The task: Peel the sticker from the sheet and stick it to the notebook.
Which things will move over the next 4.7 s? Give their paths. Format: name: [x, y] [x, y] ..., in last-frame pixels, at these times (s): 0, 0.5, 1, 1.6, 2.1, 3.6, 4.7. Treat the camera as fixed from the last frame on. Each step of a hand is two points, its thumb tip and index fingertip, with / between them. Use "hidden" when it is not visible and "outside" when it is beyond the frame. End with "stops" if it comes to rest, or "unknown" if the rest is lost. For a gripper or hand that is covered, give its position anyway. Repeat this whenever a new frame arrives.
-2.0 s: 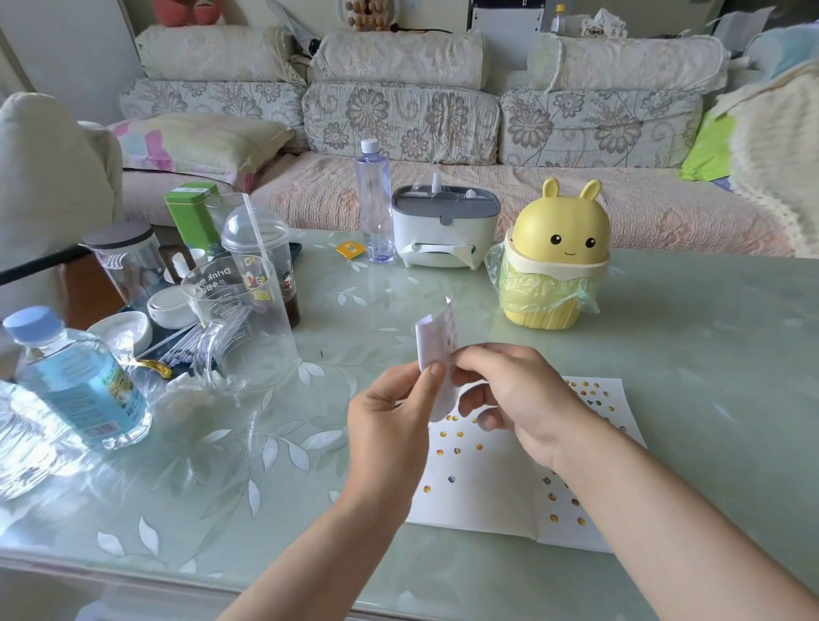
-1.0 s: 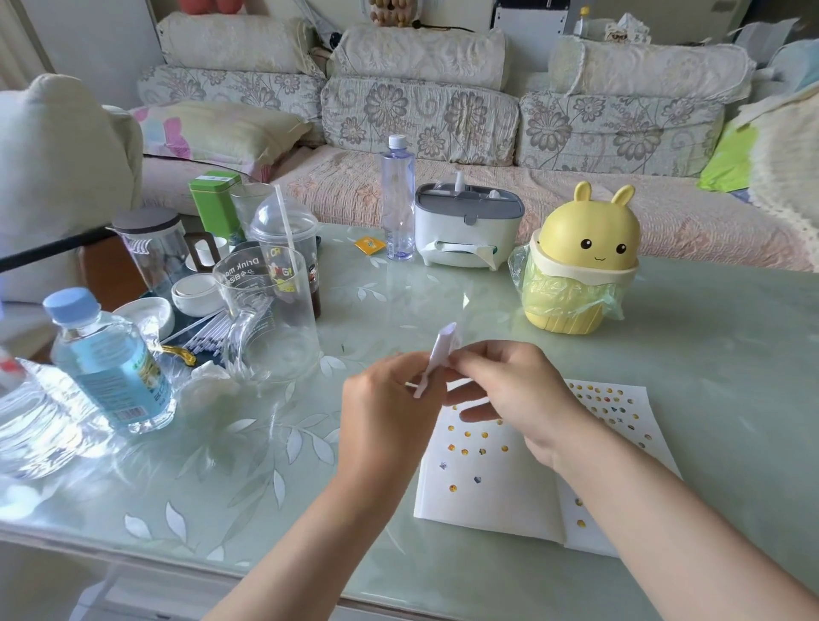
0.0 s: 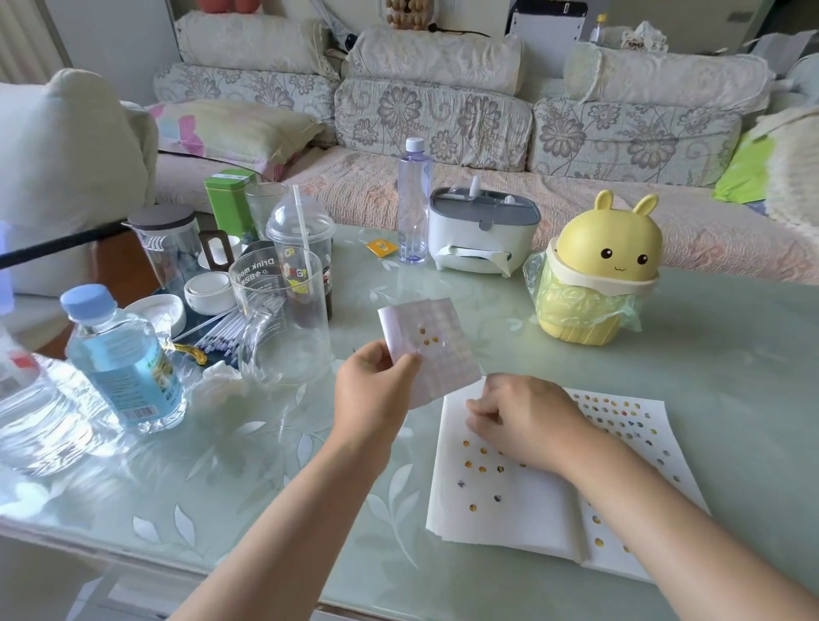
white sticker sheet: [430, 348] [465, 365] [492, 396] [492, 394] [490, 387] [497, 390] [446, 370]
small round sticker: hidden hidden hidden [498, 373] [495, 366] [504, 367] [508, 415]
left hand: [412, 358]/[419, 360] [461, 373]/[475, 368] [502, 386]/[496, 373] [511, 384]/[498, 375] [500, 377]/[490, 371] [508, 378]/[495, 373] [443, 361]/[441, 358]
right hand: [470, 410]/[489, 423] [487, 362]/[477, 355] [509, 378]/[499, 384] [502, 376]/[496, 385] [504, 372]/[494, 374] [512, 374]/[512, 386] [515, 415]/[523, 429]

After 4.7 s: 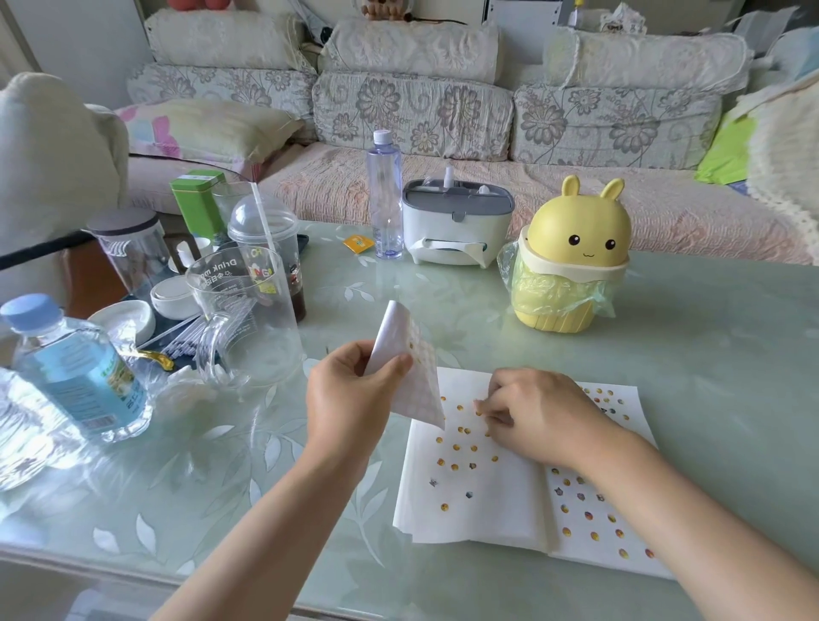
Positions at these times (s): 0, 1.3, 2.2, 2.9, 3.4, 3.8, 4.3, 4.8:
white sticker sheet: [408, 365] [464, 393] [466, 396] [464, 398] [387, 371] [387, 376] [426, 346] [453, 382]
small round yellow sticker: hidden hidden hidden hidden hidden hidden [417, 341] [465, 360]
left hand: [405, 356]/[402, 353] [447, 362]/[474, 378] [472, 376]/[476, 373] [471, 380]/[476, 376] [385, 351]/[392, 351] [381, 354]/[390, 353] [403, 354]/[418, 353] [460, 366]/[468, 363]
right hand: [485, 407]/[494, 420] [475, 371]/[467, 367] [474, 370]/[469, 373] [478, 366]/[477, 384] [480, 395]/[482, 402] [479, 429]/[489, 435] [510, 346]/[524, 375] [473, 362]/[467, 362]

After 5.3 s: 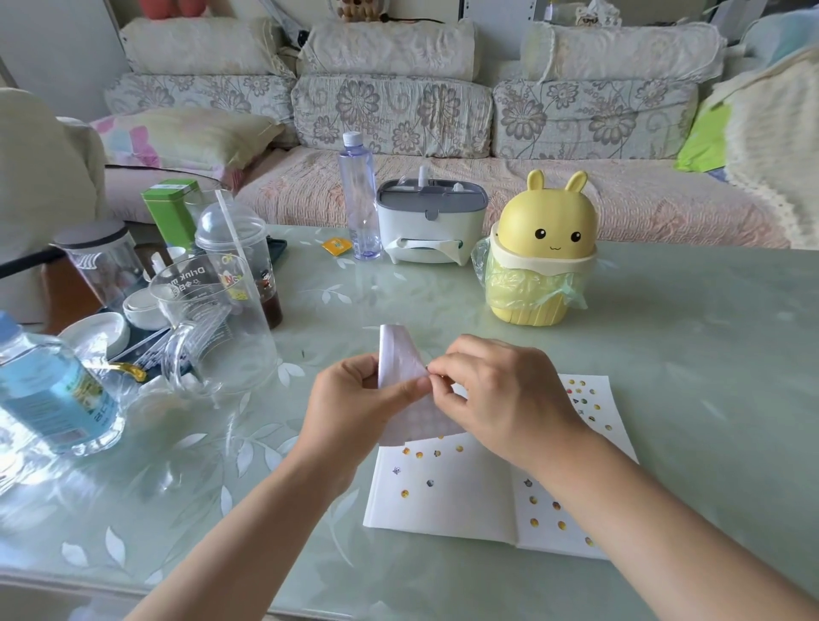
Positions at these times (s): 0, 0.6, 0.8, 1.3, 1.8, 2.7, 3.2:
white sticker sheet: [408, 388] [381, 371] [377, 366] [421, 371] [525, 375] [569, 194] [535, 233]
yellow bunny-face bin lid: [548, 224] [548, 224] [548, 224] [548, 224] [548, 224] [549, 195] [546, 200]
left hand: [435, 381]/[422, 380] [383, 368]/[382, 361] [377, 359]/[375, 354] [413, 360]/[417, 357] [508, 364]/[511, 313] [533, 161]/[545, 189] [526, 187]/[534, 185]
right hand: [439, 366]/[442, 382] [473, 386]/[478, 403] [477, 471]/[490, 485] [495, 412]/[510, 436] [524, 365]/[502, 357] [603, 209]/[589, 195] [543, 241]/[556, 271]

